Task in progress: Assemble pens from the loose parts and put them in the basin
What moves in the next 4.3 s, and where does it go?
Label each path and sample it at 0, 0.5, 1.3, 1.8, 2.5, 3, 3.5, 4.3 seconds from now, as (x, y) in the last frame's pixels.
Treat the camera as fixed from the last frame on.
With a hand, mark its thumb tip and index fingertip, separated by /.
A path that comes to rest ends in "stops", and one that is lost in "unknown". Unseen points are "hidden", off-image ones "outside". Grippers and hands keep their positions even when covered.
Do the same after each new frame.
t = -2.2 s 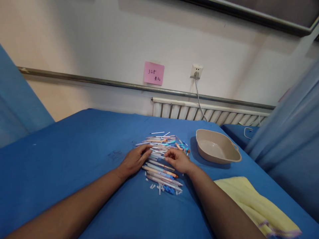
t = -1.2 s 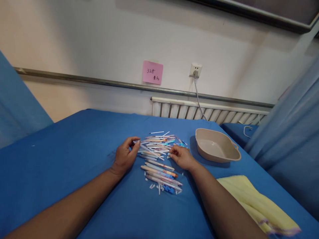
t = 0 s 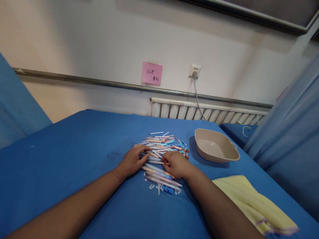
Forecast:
grey and peach pen: (159, 163) (158, 155) (158, 155) (149, 154) hidden hidden hidden hidden
blue pen with orange end: (159, 169) (159, 169) (159, 169) (159, 169) (159, 169) (160, 171) (158, 165) (159, 156)
left hand: (150, 155)/(151, 151) (152, 156)/(154, 156) (151, 156)/(155, 149) (141, 145)/(142, 142) (150, 153)/(150, 148) (149, 153)/(151, 151) (149, 153)/(152, 152) (151, 155)/(154, 154)
right hand: (165, 165)/(162, 164) (163, 158)/(164, 158) (163, 158)/(165, 157) (170, 153)/(170, 153) (163, 163)/(163, 161) (161, 171)/(161, 167) (164, 169)/(160, 166) (163, 159)/(162, 160)

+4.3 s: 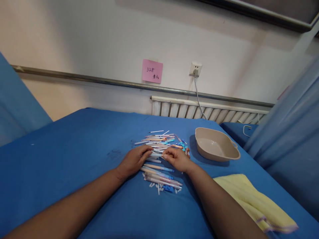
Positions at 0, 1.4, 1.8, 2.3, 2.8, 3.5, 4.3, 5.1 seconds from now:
blue pen with orange end: (159, 155) (152, 160) (152, 160) (152, 160) (152, 160) (152, 160) hidden hidden
peach pen with blue end: (159, 167) (159, 167) (159, 167) (159, 167) (159, 167) (159, 167) (158, 164) (158, 155)
left hand: (151, 153)/(154, 153) (141, 143)/(142, 140) (144, 143)/(143, 140) (146, 145)/(144, 143) (145, 144)/(144, 143) (147, 146)/(145, 144) (151, 157)/(154, 154) (154, 158)/(156, 152)
right hand: (163, 158)/(162, 158) (169, 153)/(168, 154) (169, 154)/(167, 155) (171, 151)/(171, 154) (174, 148)/(176, 153) (182, 146)/(183, 151) (164, 166)/(160, 164) (164, 156)/(165, 157)

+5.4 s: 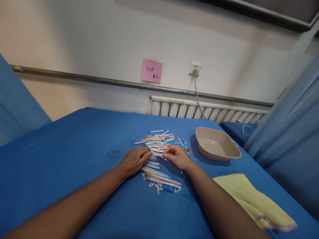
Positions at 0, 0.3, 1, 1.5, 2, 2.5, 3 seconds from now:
peach pen with blue end: (158, 155) (158, 154) (151, 152) hidden hidden hidden hidden
light blue pen: (159, 173) (159, 173) (159, 173) (159, 173) (159, 173) (158, 171) (157, 164)
left hand: (152, 155)/(152, 157) (151, 153)/(153, 152) (144, 145)/(145, 143) (156, 161)/(157, 155) (154, 159)/(156, 158) (151, 154)/(154, 154) (151, 153)/(153, 153)
right hand: (163, 155)/(165, 156) (164, 155)/(166, 156) (169, 155)/(170, 158) (166, 153)/(168, 157) (174, 150)/(175, 152) (160, 174)/(161, 170) (163, 166)/(163, 164)

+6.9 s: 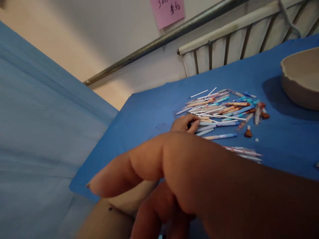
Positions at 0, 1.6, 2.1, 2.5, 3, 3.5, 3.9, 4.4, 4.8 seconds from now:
left hand: (200, 122)/(202, 122) (201, 124)/(203, 122) (200, 125)/(203, 123) (200, 127)/(203, 125) (196, 120)/(199, 118) (191, 115)/(192, 111) (177, 107)/(178, 104) (194, 117)/(195, 115) (197, 119)/(199, 120)

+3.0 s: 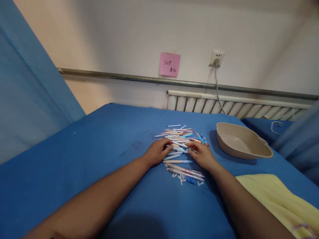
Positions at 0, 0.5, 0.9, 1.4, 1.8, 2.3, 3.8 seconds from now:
peach pen with blue end: (178, 161) (178, 161) (178, 161) (178, 161) (178, 161) (178, 161) (179, 147)
left hand: (172, 147)/(174, 146) (170, 143)/(170, 139) (161, 133)/(161, 131) (171, 144)/(172, 143) (173, 147)/(174, 147) (172, 145)/(171, 148) (175, 148)/(176, 147)
right hand: (190, 151)/(187, 146) (188, 152)/(186, 149) (194, 152)/(190, 149) (190, 150)/(186, 148) (191, 149)/(186, 146) (194, 148)/(191, 145) (182, 149)/(183, 152)

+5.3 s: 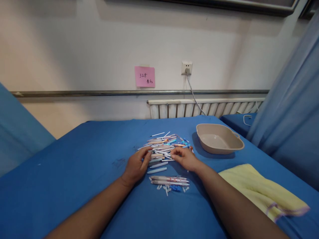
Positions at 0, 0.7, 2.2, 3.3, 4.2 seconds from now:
pink patterned pen: (170, 179) (170, 179) (166, 175) (162, 159) (162, 160)
left hand: (151, 155)/(153, 149) (157, 160)/(158, 156) (155, 159)/(159, 158) (157, 159)/(160, 154) (155, 158)/(159, 154)
right hand: (171, 157)/(172, 158) (169, 161)/(169, 162) (169, 181)/(170, 175) (168, 164)/(168, 163) (170, 161)/(170, 162)

